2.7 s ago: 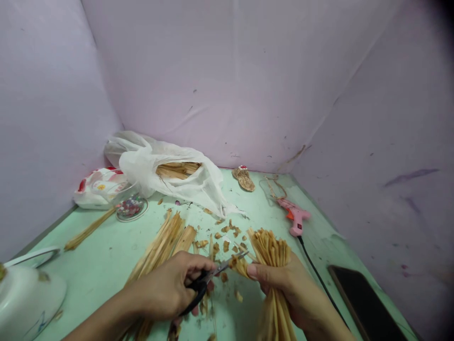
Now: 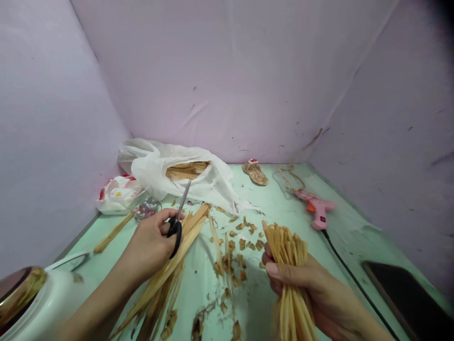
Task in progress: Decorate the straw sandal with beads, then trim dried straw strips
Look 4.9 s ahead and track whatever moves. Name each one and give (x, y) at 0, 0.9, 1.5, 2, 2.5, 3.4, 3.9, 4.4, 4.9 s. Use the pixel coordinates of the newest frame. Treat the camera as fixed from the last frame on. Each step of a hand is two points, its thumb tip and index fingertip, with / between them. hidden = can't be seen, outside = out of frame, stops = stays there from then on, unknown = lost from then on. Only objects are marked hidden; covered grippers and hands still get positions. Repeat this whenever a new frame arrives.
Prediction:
black-handled scissors: (177, 220) (157, 210) (177, 224) (211, 252) (213, 253) (180, 229) (245, 250) (220, 222) (206, 222)
bundle of trimmed straw strips: (292, 275) (281, 269) (285, 265) (293, 269) (289, 269) (314, 265) (286, 281) (276, 283) (298, 266)
pile of untrimmed straw strips: (162, 289) (169, 252) (177, 242) stops
wide dried straw strip: (186, 242) (181, 206) (193, 237) (229, 272) (233, 276) (182, 265) (194, 231) stops
left hand: (187, 234)/(184, 221) (177, 215)/(163, 204) (191, 234)/(183, 214) (225, 274)/(218, 247) (230, 272)/(220, 249) (174, 233)/(175, 225) (262, 284)/(256, 255) (241, 232)/(224, 211) (217, 233)/(212, 224)
right hand: (270, 270)/(268, 259) (257, 266)/(251, 252) (259, 257)/(254, 251) (268, 245)/(269, 238) (264, 249)/(264, 243) (293, 242)/(297, 235) (261, 273)/(261, 262) (256, 280)/(242, 253) (277, 249)/(272, 241)

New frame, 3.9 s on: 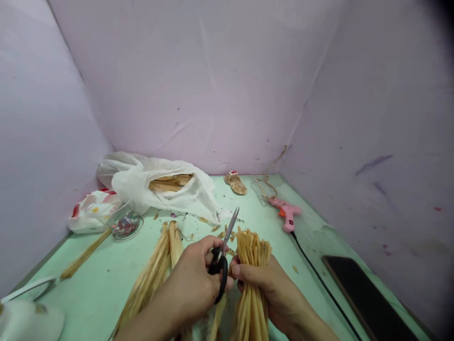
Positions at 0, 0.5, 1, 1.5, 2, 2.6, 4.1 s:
black-handled scissors: (221, 254) (200, 230) (188, 233) (214, 266) (218, 269) (199, 257) (162, 219)
bundle of trimmed straw strips: (253, 277) (246, 279) (263, 262) (267, 261) (259, 264) (272, 259) (271, 267)
left hand: (235, 283)/(231, 258) (217, 237)/(203, 220) (199, 243)/(194, 235) (219, 294)/(227, 282) (222, 299)/(231, 274) (210, 263)/(214, 269) (172, 230)/(168, 227)
right hand: (233, 272)/(234, 263) (228, 278)/(219, 257) (246, 249)/(244, 243) (249, 244)/(250, 237) (241, 253)/(244, 252) (257, 239)/(259, 234) (262, 250)/(258, 244)

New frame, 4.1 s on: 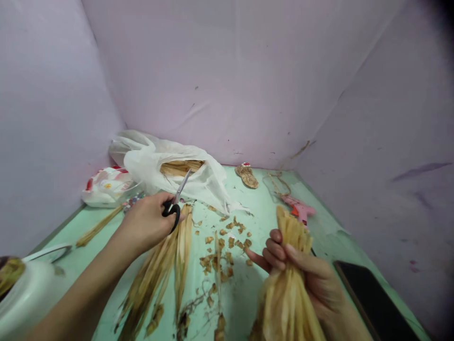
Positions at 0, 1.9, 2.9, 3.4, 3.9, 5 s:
black-handled scissors: (175, 203) (178, 209) (224, 242) (211, 235) (217, 253) (222, 254)
bundle of trimmed straw strips: (292, 268) (275, 270) (263, 271) (294, 262) (285, 264) (291, 259)
wide dried straw strip: (184, 248) (174, 244) (238, 268) (273, 257) (269, 257) (264, 243)
left hand: (184, 215)/(179, 212) (182, 220)/(183, 208) (248, 261)/(231, 241) (219, 254)/(225, 235) (218, 284)/(236, 259) (221, 282)/(237, 260)
right hand: (284, 249)/(276, 241) (255, 249)/(258, 252) (239, 261)/(234, 254) (274, 255)/(269, 242) (276, 259)/(263, 256) (267, 245)/(267, 258)

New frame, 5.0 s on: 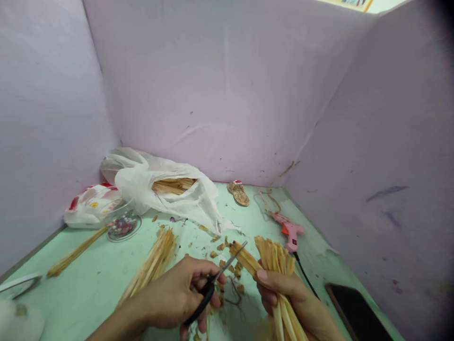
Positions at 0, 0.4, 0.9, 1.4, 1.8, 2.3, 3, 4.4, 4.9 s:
black-handled scissors: (212, 281) (213, 284) (213, 282) (156, 230) (172, 250) (161, 229) (165, 230) (194, 251) (179, 241)
bundle of trimmed straw strips: (281, 284) (277, 288) (276, 290) (272, 293) (273, 293) (264, 297) (262, 299) (251, 299) (253, 299)
pile of untrimmed straw strips: (155, 261) (155, 261) (155, 261) (155, 261) (133, 311) (166, 283) (163, 286) (216, 294) (193, 293)
wide dried straw strip: (254, 267) (247, 270) (244, 272) hidden hidden hidden hidden hidden hidden
left hand: (210, 315)/(228, 288) (213, 323)/(231, 291) (214, 314)/(230, 290) (151, 241)/(154, 237) (162, 261)/(168, 257) (169, 242)/(172, 222) (173, 243)/(176, 223) (201, 271)/(203, 245) (185, 261)/(189, 235)
right hand: (257, 270)/(258, 284) (254, 277)/(264, 288) (250, 278)/(256, 285) (254, 291)/(248, 276) (255, 287)/(251, 277) (246, 292)/(241, 282) (242, 291)/(241, 282) (230, 286)/(226, 276) (233, 290)/(228, 266)

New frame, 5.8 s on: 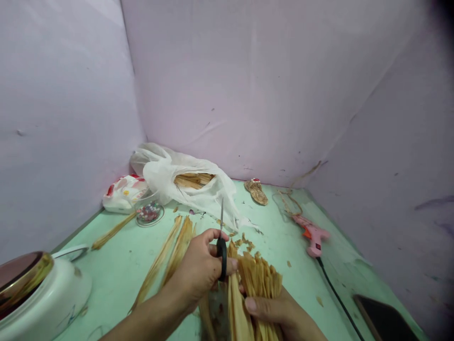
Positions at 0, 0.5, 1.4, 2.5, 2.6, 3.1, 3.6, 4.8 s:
black-handled scissors: (221, 244) (215, 238) (206, 252) (212, 235) (220, 243) (202, 228) (219, 258) (215, 269)
bundle of trimmed straw strips: (262, 297) (267, 295) (282, 293) (277, 290) (274, 291) (295, 288) (288, 286) (279, 287)
thin dried straw strip: (206, 317) (206, 317) (206, 313) (240, 258) (240, 260) (264, 254) (259, 249) hidden
left hand: (239, 260)/(226, 239) (233, 251)/(222, 234) (200, 263)/(204, 257) (224, 255)/(217, 236) (234, 267)/(226, 243) (207, 241)/(205, 232) (225, 278)/(231, 268) (216, 289)/(224, 291)
right hand: (251, 305)/(234, 278) (253, 298)/(239, 266) (269, 285)/(263, 286) (265, 294)/(256, 288) (264, 296)/(254, 287) (288, 296)/(274, 282) (273, 277)/(264, 257) (269, 295)/(264, 288)

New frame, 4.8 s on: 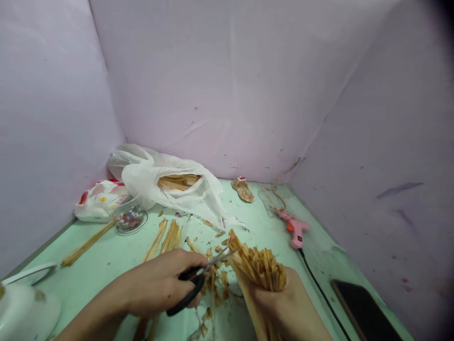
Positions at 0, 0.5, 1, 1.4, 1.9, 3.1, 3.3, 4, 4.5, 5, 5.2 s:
black-handled scissors: (199, 274) (206, 271) (209, 272) (205, 278) (203, 281) (196, 236) (193, 236) (195, 233) (208, 275) (206, 262) (206, 265)
bundle of trimmed straw strips: (262, 284) (258, 289) (261, 288) (260, 293) (263, 293) (292, 291) (286, 290) (269, 290) (288, 280) (276, 287) (273, 291)
thin dried straw strip: hidden hidden hidden hidden hidden (207, 264) (206, 261) (244, 266) (255, 247) (241, 257) (239, 260)
left hand: (199, 295)/(208, 296) (203, 290)/(214, 291) (204, 298)/(216, 289) (196, 305)/(215, 299) (200, 311)/(220, 294) (187, 244)/(199, 233) (183, 245)/(197, 233) (205, 247)/(201, 229) (216, 298)/(227, 283) (214, 285)/(221, 260) (213, 290)/(222, 265)
right hand: (254, 294)/(248, 287) (255, 304)/(241, 294) (254, 302)/(239, 287) (249, 310)/(240, 304) (260, 323)/(234, 294) (282, 287)/(277, 279) (267, 280)/(263, 273) (249, 271)/(253, 266) (267, 263)/(269, 255) (254, 277)/(253, 268) (251, 282)/(247, 270)

